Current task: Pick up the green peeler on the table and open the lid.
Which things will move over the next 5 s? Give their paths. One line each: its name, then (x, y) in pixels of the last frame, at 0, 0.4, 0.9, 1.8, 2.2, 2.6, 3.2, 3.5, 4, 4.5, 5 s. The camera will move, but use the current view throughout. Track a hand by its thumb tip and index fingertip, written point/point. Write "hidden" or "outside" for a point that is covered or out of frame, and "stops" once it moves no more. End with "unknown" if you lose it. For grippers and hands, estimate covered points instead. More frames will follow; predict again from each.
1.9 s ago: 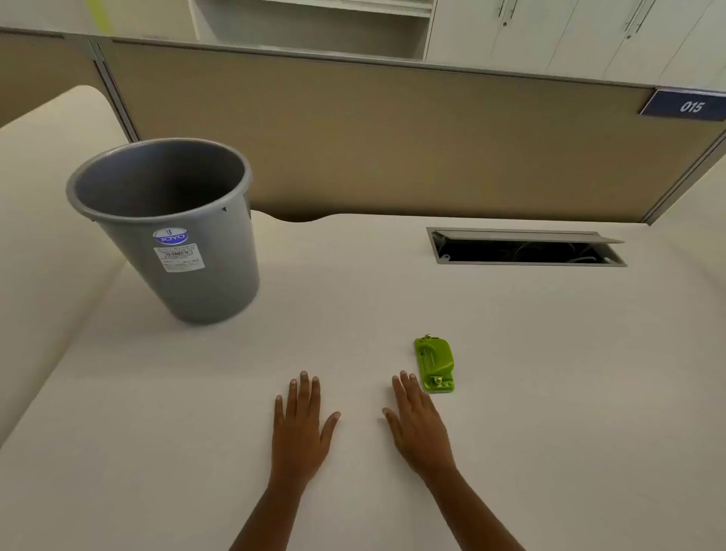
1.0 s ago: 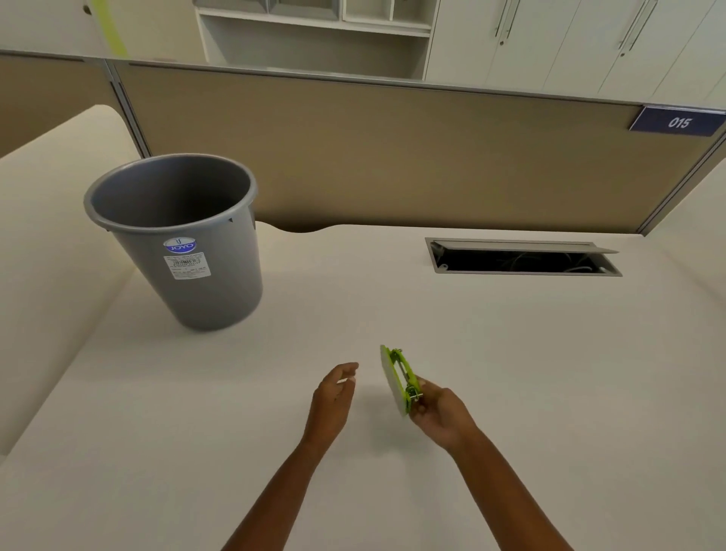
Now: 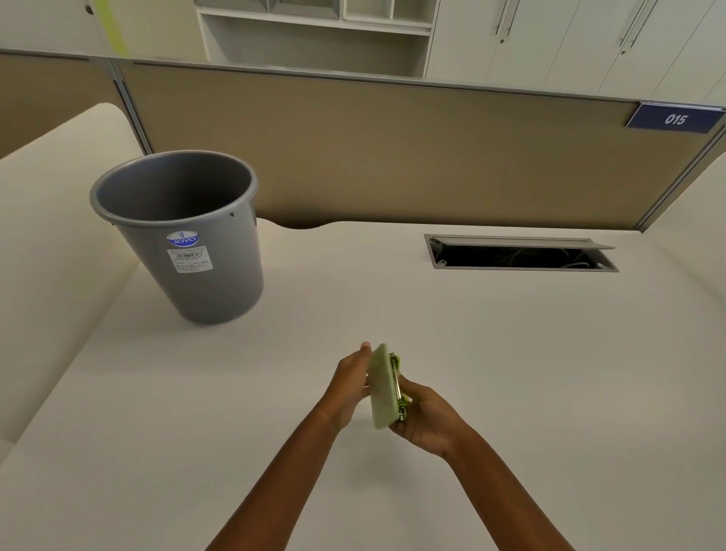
green hole punch (peeler): (392, 386) (373, 389) (371, 381) (374, 389) (370, 382) (357, 356) (361, 347) (362, 345) (363, 347) (378, 370) (381, 370)
left hand: (368, 344)/(386, 354) (349, 349)/(382, 363) (352, 350)/(383, 355) (351, 349)/(380, 362) (342, 344)/(383, 358) (321, 330)/(362, 326) (323, 330)/(359, 319) (322, 330)/(353, 320) (320, 329)/(356, 316) (343, 334)/(376, 327) (346, 337)/(385, 337)
right hand: (390, 375)/(376, 384) (373, 370)/(374, 372) (369, 365)/(370, 362) (388, 350)/(388, 368) (385, 349)/(377, 358) (386, 360)/(372, 370) (394, 360)/(378, 362) (365, 375)/(361, 367) (362, 386)/(365, 364) (388, 339)/(381, 340) (394, 346)/(389, 351)

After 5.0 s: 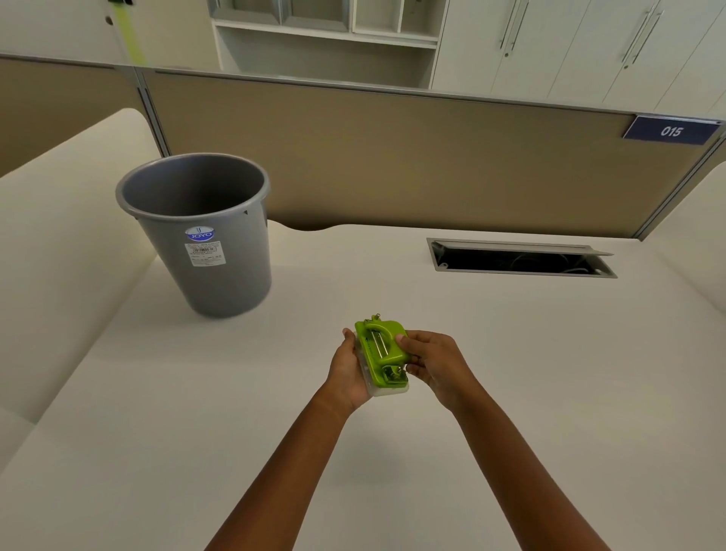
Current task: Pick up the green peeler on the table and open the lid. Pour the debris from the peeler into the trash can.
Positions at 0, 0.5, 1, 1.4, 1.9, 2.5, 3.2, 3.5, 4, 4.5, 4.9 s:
green hole punch (peeler): (382, 352) (402, 333) (428, 347) (440, 386) (440, 393) (428, 402) stops
clear plastic lid tray: (380, 366) (374, 356) (361, 357) (358, 362) (362, 360) (361, 356) (321, 305) (288, 257) (239, 192) (204, 181) (213, 205)
left hand: (350, 330)/(387, 329) (349, 318)/(396, 316) (333, 325)/(371, 328) (332, 330)/(373, 340) (337, 329)/(375, 339) (337, 326)/(378, 337) (256, 275)/(235, 277) (195, 223)/(135, 222) (136, 196)/(108, 189) (134, 204)/(109, 187) (135, 200)/(110, 183)
right hand: (395, 337)/(390, 341) (397, 350)/(406, 340) (444, 344)/(438, 350) (450, 379)/(451, 378) (450, 384)/(452, 384) (387, 355)/(372, 359) (336, 319)/(325, 316) (300, 269)/(296, 267) (246, 203)/(251, 203) (234, 189)/(230, 190) (219, 191)/(209, 189)

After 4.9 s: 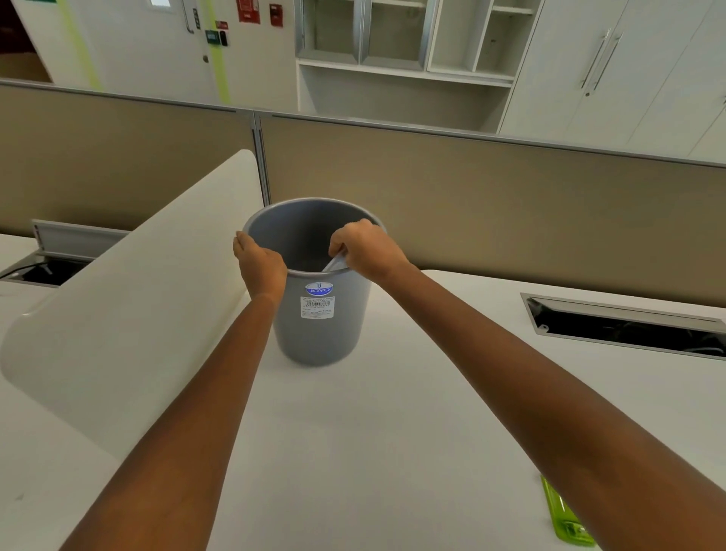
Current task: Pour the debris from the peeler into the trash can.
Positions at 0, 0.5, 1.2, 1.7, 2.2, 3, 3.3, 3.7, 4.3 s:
clear plastic lid tray: (336, 261) (339, 232) (339, 251) (365, 209) (379, 219) (339, 252) (349, 232) (363, 228) (359, 232)
left hand: (258, 249)/(236, 229) (258, 250)/(236, 230) (257, 250)/(235, 231) (259, 250)/(236, 230) (261, 248)/(238, 230) (258, 249)/(237, 230) (257, 250)/(236, 230) (255, 246)/(238, 225) (324, 239)/(314, 244)
right hand: (345, 248)/(332, 243) (372, 242)/(367, 230) (374, 231)/(362, 226) (371, 251)/(367, 234) (359, 244)/(371, 228) (344, 253)/(344, 242) (355, 235)/(358, 225) (365, 239)/(374, 222) (357, 245)/(369, 231)

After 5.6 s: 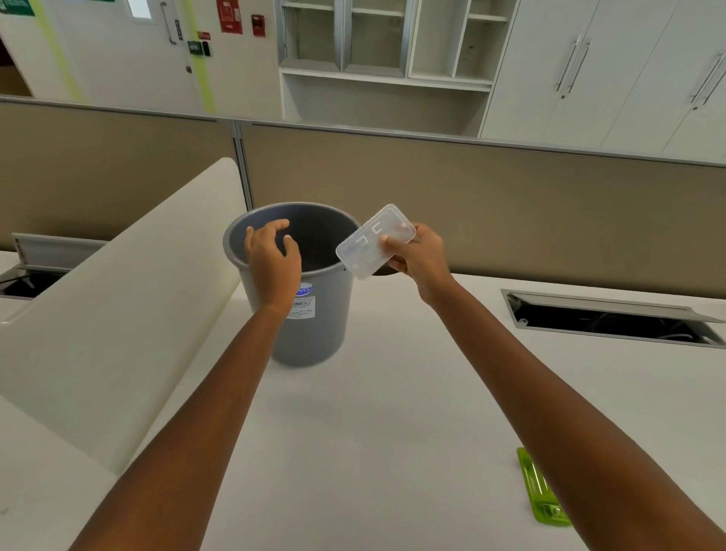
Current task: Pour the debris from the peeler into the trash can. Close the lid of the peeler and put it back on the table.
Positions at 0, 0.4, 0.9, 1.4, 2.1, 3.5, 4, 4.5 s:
green hole punch (peeler): (544, 489) (544, 489) (544, 489) (544, 489) (515, 453) (490, 460) (492, 471) (476, 449)
clear plastic lid tray: (375, 241) (420, 318) (465, 414) (465, 450) (470, 459) hidden hidden hidden
left hand: (283, 235)/(283, 221) (385, 293)/(390, 284) (444, 392)/(482, 402) (440, 426)/(476, 429) (450, 437)/(479, 431) (469, 433)/(502, 446) (471, 446)/(504, 458) (464, 432)/(484, 439)
right hand: (381, 239)/(391, 230) (424, 309)/(433, 295) (467, 400)/(468, 393) (546, 455)/(550, 447) (523, 439)/(520, 430) (505, 420)/(498, 427) (499, 432)/(501, 438) (495, 447)/(482, 445)

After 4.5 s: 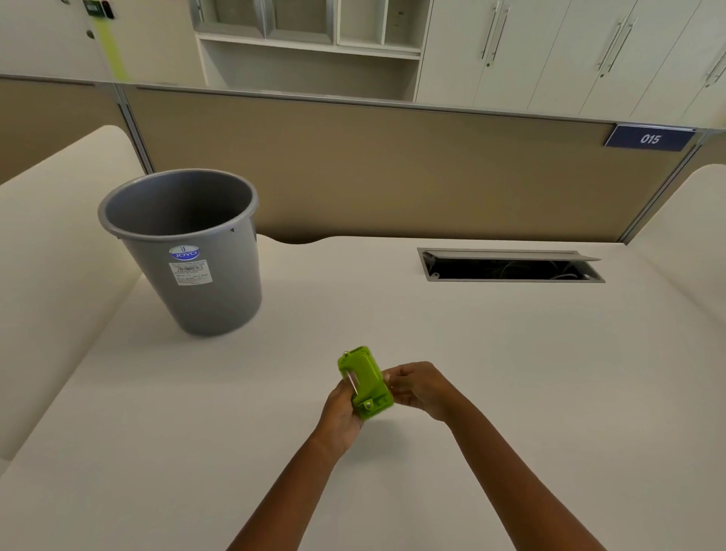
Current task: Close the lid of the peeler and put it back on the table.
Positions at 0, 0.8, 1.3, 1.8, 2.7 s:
green hole punch (peeler): (365, 382) (361, 371) (379, 380) (386, 383) (427, 399)
left hand: (360, 371)/(375, 374) (353, 360)/(369, 362) (363, 381)/(383, 383) (372, 409)/(381, 403) (362, 412)/(359, 396)
right hand: (384, 379)/(376, 380) (384, 377)/(377, 380) (384, 365)/(390, 374) (389, 371)/(398, 380) (429, 390)/(444, 398)

